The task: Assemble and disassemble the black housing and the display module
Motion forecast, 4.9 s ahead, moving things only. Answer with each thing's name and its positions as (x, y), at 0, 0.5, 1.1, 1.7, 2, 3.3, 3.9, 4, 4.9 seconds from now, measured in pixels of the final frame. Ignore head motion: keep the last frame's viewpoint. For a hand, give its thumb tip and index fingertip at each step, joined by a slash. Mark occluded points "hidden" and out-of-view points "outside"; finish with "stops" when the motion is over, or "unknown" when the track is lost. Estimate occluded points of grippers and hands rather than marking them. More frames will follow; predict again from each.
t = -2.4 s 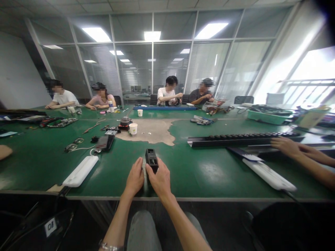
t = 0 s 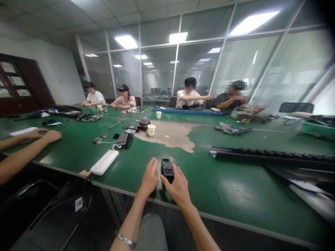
black plastic housing: (167, 170) (168, 170) (183, 168) (186, 174) (186, 172) (168, 171) (176, 162) (177, 163) (186, 175)
left hand: (156, 170)/(159, 160) (158, 174)/(164, 165) (160, 170)/(161, 164) (162, 169)/(162, 164) (161, 169)/(160, 162) (160, 170)/(163, 164) (159, 171)/(161, 163) (159, 171)/(162, 163) (159, 171)/(163, 166)
right hand: (163, 176)/(172, 165) (164, 176)/(173, 166) (181, 171)/(190, 163) (180, 181)/(193, 170) (183, 176)/(190, 168) (164, 178)/(174, 166) (171, 168)/(175, 159) unknown

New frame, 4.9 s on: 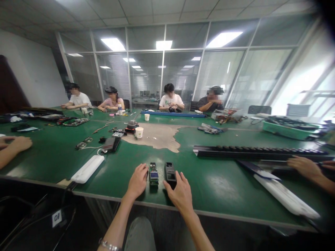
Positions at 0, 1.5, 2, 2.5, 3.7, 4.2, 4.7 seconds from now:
black plastic housing: (170, 174) (154, 173) (154, 171) (171, 172) (171, 175) (155, 168) (153, 173)
right hand: (166, 181)/(176, 171) (150, 181)/(160, 170) (152, 177)/(157, 167) (169, 176)/(175, 169) (169, 181)/(175, 174) (154, 173)/(157, 169) (151, 180)/(157, 172)

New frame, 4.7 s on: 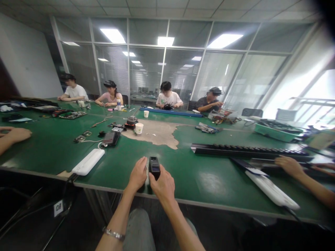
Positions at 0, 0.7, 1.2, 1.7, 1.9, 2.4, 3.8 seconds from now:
black plastic housing: (154, 167) (156, 162) (172, 169) (173, 170) (173, 171) (162, 162) (159, 162)
left hand: (144, 167)/(148, 159) (145, 167)/(148, 160) (147, 167)/(149, 160) (149, 168)/(151, 161) (151, 169)/(152, 162) (150, 169)/(151, 163) (146, 168)/(150, 161)
right hand: (153, 174)/(159, 166) (154, 166)/(158, 161) (170, 173)/(175, 167) (169, 175)/(183, 167) (170, 176)/(179, 169) (161, 166)/(164, 161) (157, 167)/(163, 159)

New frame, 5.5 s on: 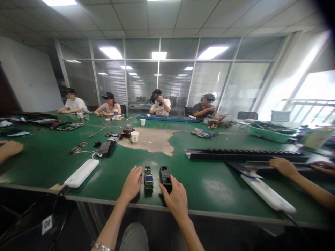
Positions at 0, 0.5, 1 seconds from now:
black plastic housing: (165, 178) (155, 171) (148, 171)
right hand: (163, 184)/(171, 176) (153, 177)/(156, 168) (145, 176)/(150, 170)

